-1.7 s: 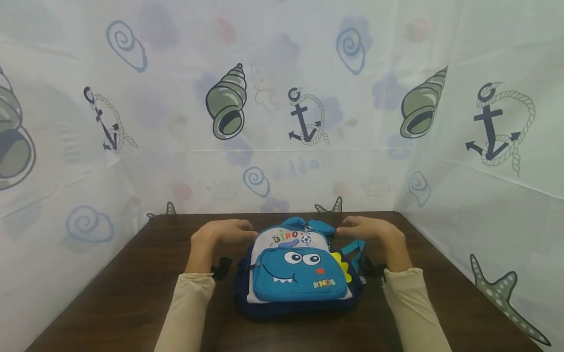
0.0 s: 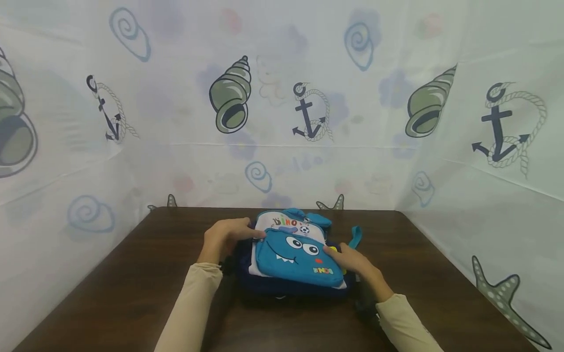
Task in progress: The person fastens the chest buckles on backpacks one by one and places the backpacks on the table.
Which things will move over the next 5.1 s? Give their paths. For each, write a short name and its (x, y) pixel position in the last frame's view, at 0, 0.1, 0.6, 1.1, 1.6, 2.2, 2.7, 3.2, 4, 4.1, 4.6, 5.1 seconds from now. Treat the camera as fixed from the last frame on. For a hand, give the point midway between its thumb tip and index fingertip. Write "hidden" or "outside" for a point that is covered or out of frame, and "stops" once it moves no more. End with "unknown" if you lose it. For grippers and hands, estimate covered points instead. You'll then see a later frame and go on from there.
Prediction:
blue dinosaur backpack: (293, 253) (294, 253) (300, 247) (297, 249) (299, 246) (300, 244) (300, 243) (303, 242) (304, 239) (304, 238) (300, 236) (300, 234)
left hand: (250, 231) (252, 231) (261, 221) (257, 220) (263, 216) (264, 206) (265, 204) (264, 198) (269, 191) (270, 190) (265, 184) (267, 178)

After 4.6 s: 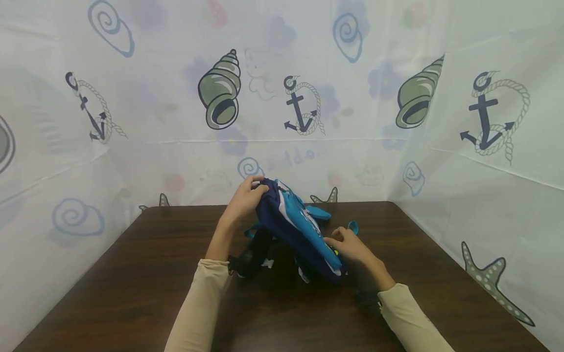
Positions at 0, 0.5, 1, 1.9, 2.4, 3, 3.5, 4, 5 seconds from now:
blue dinosaur backpack: (295, 231) (295, 229) (297, 226) (301, 226) (306, 226) (311, 232) (300, 244) (299, 247) (296, 248)
left hand: (258, 180) (260, 174) (272, 170) (303, 179) (311, 190) (314, 233) (307, 263) (278, 244) (245, 238)
right hand: (320, 240) (315, 244) (310, 247) (299, 249) (307, 231) (335, 213) (332, 233) (335, 214) (291, 237)

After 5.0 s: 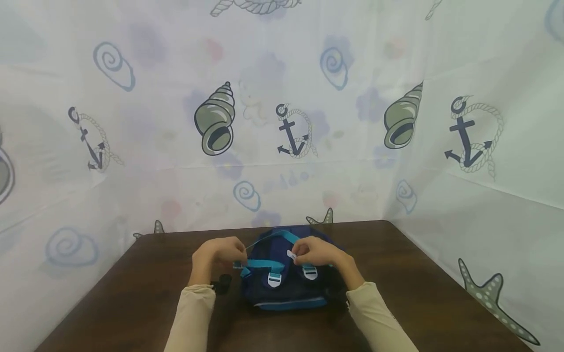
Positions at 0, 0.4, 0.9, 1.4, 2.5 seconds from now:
left hand: (240, 260) (259, 227) (273, 232) (273, 247) unknown
right hand: (286, 258) (295, 233) stops

